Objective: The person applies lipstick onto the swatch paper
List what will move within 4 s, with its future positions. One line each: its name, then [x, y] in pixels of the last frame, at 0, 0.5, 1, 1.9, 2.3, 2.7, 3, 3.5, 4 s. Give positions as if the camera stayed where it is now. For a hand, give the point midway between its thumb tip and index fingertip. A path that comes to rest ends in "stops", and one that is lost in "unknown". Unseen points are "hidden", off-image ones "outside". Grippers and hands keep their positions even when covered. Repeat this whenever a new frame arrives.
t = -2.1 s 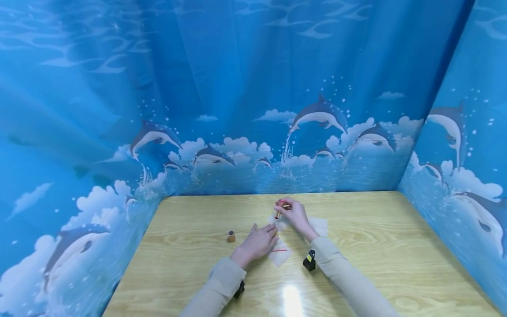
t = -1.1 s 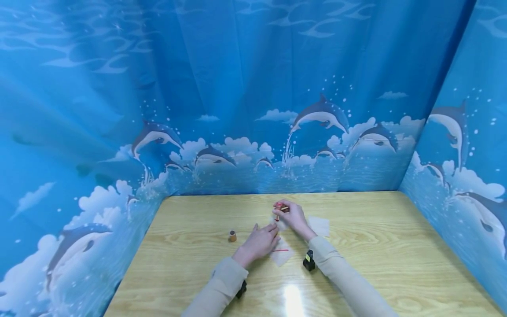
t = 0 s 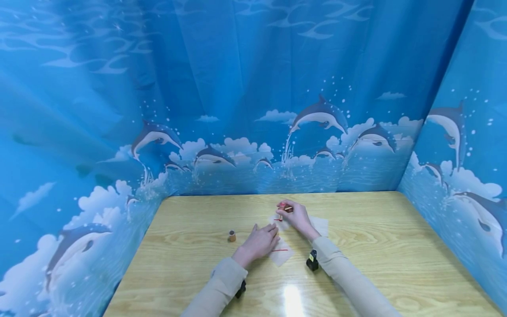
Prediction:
red lipstick in gold tube: [284, 212] [287, 212] [289, 212] [292, 212] [295, 212] [298, 212] [300, 212] [305, 214] [315, 215]
right hand: [276, 209] [279, 209] [281, 209] [285, 210] [289, 208] [293, 208] [296, 208] [303, 209] [313, 209]

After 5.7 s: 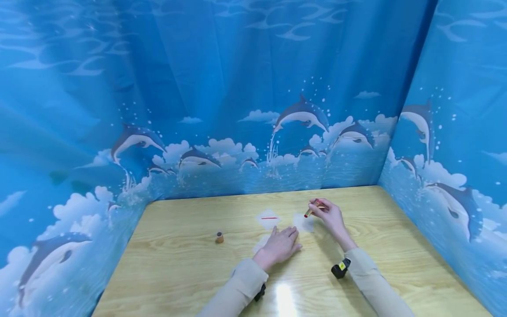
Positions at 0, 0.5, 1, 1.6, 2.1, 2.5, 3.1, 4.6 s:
red lipstick in gold tube: [312, 210] [302, 212] [300, 216] [300, 215] [302, 215] [304, 215] [308, 214] [317, 209]
right hand: [310, 203] [299, 208] [295, 210] [294, 211] [296, 210] [299, 210] [302, 210] [311, 206]

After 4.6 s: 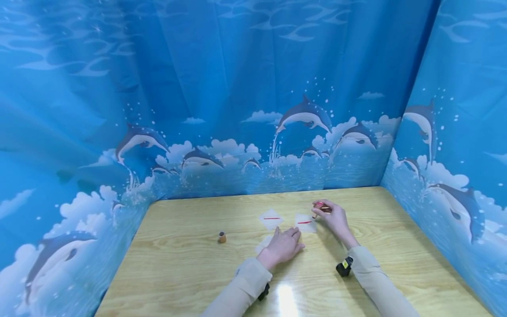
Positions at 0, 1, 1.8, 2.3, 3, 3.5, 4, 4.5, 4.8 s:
red lipstick in gold tube: [319, 210] [319, 211] [313, 213] [308, 215] [294, 215] [284, 219] [281, 222] [279, 220] [277, 220]
left hand: [302, 239] [303, 237] [290, 226] [273, 218] [269, 226] [280, 231] [278, 228] [272, 223] [270, 221]
right hand: [313, 207] [315, 207] [309, 208] [304, 210] [293, 213] [284, 216] [280, 219] stops

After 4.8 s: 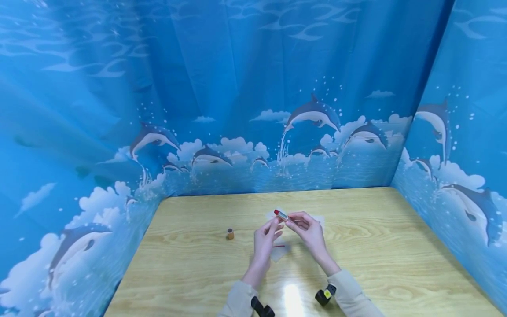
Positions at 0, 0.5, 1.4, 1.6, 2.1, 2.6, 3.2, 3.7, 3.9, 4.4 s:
red lipstick in gold tube: [284, 217] [284, 220] [281, 227] [281, 227] [278, 226] [278, 227] [279, 228] stops
right hand: [287, 219] [284, 224] [280, 232] stops

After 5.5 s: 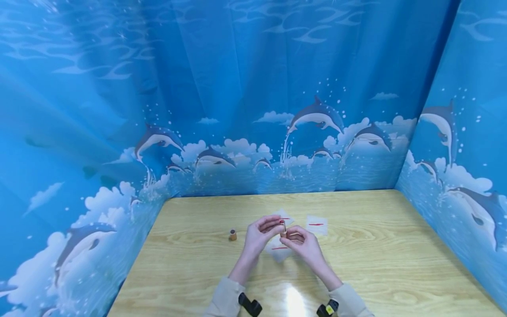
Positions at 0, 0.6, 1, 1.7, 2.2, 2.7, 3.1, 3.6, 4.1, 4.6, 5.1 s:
gold lipstick cap: [233, 235] [233, 235] [233, 235] [233, 235] [232, 234] [231, 231] [235, 228] [244, 223] [252, 223] [261, 223] [266, 223]
left hand: [279, 220] [261, 216] [242, 215] [225, 225] [232, 232] [235, 231] [241, 227] [251, 222] [258, 222] [268, 223] [272, 223]

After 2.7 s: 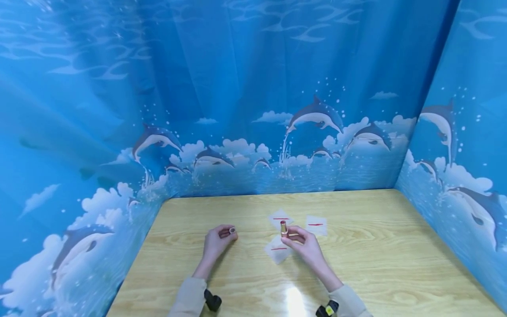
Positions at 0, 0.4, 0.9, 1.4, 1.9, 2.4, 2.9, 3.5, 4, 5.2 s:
gold lipstick cap: [230, 232] [234, 228] [243, 224] [250, 224] [260, 224] [265, 224] [265, 227] [270, 225] [272, 229] [277, 226]
left hand: [234, 231] [240, 228] [250, 222] [257, 223] [267, 224] [271, 224] [273, 226] [276, 227] [279, 226] [282, 224]

